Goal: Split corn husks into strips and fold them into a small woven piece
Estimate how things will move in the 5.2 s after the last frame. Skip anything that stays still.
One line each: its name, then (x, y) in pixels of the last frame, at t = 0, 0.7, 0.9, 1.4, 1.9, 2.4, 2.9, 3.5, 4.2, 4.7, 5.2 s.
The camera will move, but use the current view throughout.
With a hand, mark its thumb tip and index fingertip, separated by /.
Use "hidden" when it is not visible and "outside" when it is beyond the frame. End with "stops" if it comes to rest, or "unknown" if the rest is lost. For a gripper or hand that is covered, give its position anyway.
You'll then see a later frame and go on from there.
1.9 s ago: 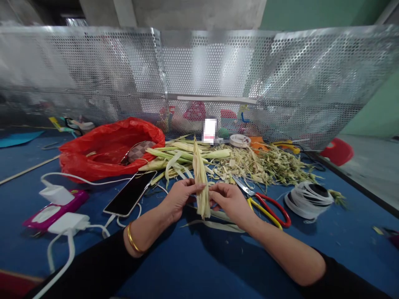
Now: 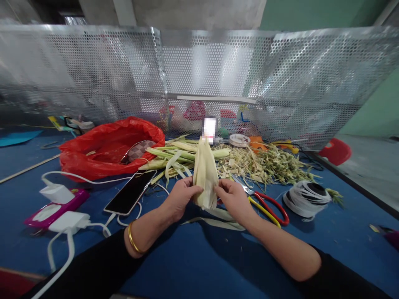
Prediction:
tapered pale corn husk: (205, 176) (232, 160) (241, 159) (250, 161) (235, 172) (253, 160) (271, 152) (227, 175) (228, 178) (228, 183) (214, 190)
folded yellowish corn husk piece: hidden (180, 153) (179, 177) stops
thin pale husk strip: hidden (200, 181) (200, 181) (202, 177) (223, 200) (239, 183) (248, 171) (227, 205) (224, 187) (221, 208) (221, 208)
left hand: (207, 190)/(210, 183) (184, 164)/(179, 153) (203, 180)/(196, 184) (211, 179)/(210, 178) (222, 195)/(223, 197) (188, 160)/(191, 164) (164, 146)/(157, 138) (221, 183)/(219, 189) (168, 163)/(165, 166) (155, 163)/(157, 162) (157, 154)/(158, 159)
right hand: (214, 187)/(216, 195) (231, 170)/(231, 174) (238, 168)/(237, 173) (242, 167)/(240, 175) (222, 186)/(227, 190) (234, 175)/(240, 185) (248, 167)/(248, 173) (219, 191)/(223, 199) (234, 190)/(241, 202) (234, 192)/(241, 200) (211, 157)/(209, 155)

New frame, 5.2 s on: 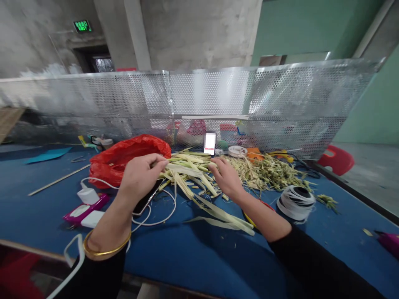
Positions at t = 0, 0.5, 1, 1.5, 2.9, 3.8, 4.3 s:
tapered pale corn husk: (206, 181) (206, 181) (206, 181) (206, 181) (193, 176) (199, 173) (201, 172)
thin pale husk strip: (219, 213) (219, 213) (219, 213) (224, 214) (228, 242) stops
left hand: (166, 162)/(167, 166) (199, 186)/(199, 191) (192, 186)/(192, 191) (198, 189)/(199, 193) (209, 186)/(207, 189) (214, 195)/(212, 193) (211, 194)/(209, 195)
right hand: (209, 165)/(208, 164) (228, 196)/(228, 208) (237, 214)/(244, 224) (238, 207)/(241, 217) (213, 187)/(216, 193) (211, 197)/(213, 202) (212, 196)/(214, 200)

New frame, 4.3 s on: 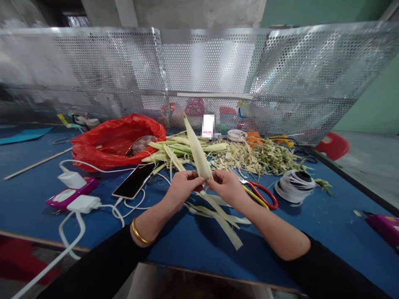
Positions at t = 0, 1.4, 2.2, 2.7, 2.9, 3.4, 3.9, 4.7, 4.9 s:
tapered pale corn husk: (199, 154) (205, 162) (207, 167) (209, 168) (209, 169) (175, 165) (168, 161) (166, 144) (171, 144)
left hand: (208, 178)/(206, 180) (211, 183)/(209, 180) (212, 180)/(211, 182) (206, 176)/(205, 178) (207, 176)/(204, 181) (190, 165)/(188, 170) (178, 163)/(175, 165) (171, 156)/(173, 158) (174, 157)/(177, 159)
right hand: (209, 181)/(211, 184) (206, 179)/(207, 182) (205, 181)/(202, 180) (208, 178)/(205, 178) (207, 180)/(203, 180) (223, 164)/(223, 170) (327, 123)/(326, 135) (220, 203)/(230, 205) (231, 223)/(234, 216)

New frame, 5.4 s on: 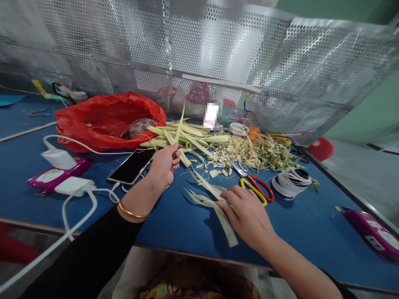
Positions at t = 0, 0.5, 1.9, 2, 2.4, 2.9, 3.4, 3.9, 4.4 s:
tapered pale corn husk: (180, 130) (182, 131) (226, 182) (229, 182) (236, 168) (195, 108) (198, 149) (211, 160) (205, 161)
flat whitish husk strip: (215, 189) (219, 188) (242, 175) (243, 170) (246, 171) (228, 157) (225, 161) (217, 165) (220, 154)
left hand: (179, 145)/(182, 148) (182, 147)/(184, 148) (215, 189)/(204, 192) (218, 188)/(206, 192) (219, 180)/(216, 182) (187, 126)/(187, 131) (203, 157)/(203, 157) (216, 165)/(218, 167) (220, 167)/(215, 170)
right hand: (220, 200)/(221, 201) (234, 195)/(235, 201) (262, 188)/(261, 197) (264, 187)/(262, 196) (263, 188)/(261, 195) (242, 168)/(243, 176) (228, 167)/(231, 174) (222, 172)/(223, 180) (231, 162)/(229, 164)

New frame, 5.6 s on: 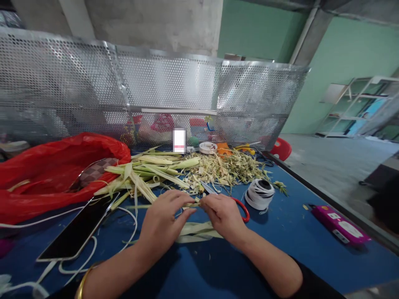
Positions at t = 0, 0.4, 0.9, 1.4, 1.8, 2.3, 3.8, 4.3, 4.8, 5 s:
scissors with red and yellow handles: (234, 206) (224, 207) (225, 204) (222, 203) (216, 208) (215, 209) (221, 204) stops
tapered pale corn husk: (192, 204) (175, 181) (166, 178) (165, 176) (170, 178) (171, 179) (169, 180) (169, 181) (175, 185) (174, 185)
left hand: (197, 211)/(197, 207) (195, 191)/(195, 198) (184, 181)/(186, 186) (179, 176)/(182, 179) (185, 182)/(188, 185) (186, 183)/(190, 186) (189, 188)/(191, 183) (190, 189)/(193, 184) (196, 204)/(197, 189) (196, 212)/(199, 205)
right hand: (203, 204)/(200, 211) (228, 209)/(225, 199) (232, 208)/(222, 191) (213, 209)/(210, 188) (206, 211)/(203, 197) (204, 211)/(199, 202) unknown

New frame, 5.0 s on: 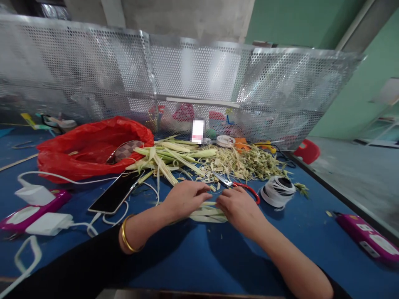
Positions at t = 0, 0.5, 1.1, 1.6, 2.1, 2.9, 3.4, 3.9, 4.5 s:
long pale husk strips: (209, 218) (200, 216) (193, 180) (195, 180) (196, 180) (193, 177) (192, 179) (190, 179) (188, 177)
left hand: (211, 195)/(214, 189) (207, 182)/(208, 184) (207, 181)/(209, 186) (201, 180)/(211, 179) (202, 179)/(207, 180) (196, 174)/(203, 169) (194, 174)/(198, 172) (194, 174)/(198, 172) (190, 172)/(195, 169)
right hand: (219, 201)/(221, 208) (214, 216)/(218, 217) (196, 189)/(199, 193) (204, 190)/(205, 202) (203, 194)/(209, 207) (201, 196)/(208, 204) (197, 201)/(202, 208) (198, 202)/(202, 208) (199, 204)/(202, 205)

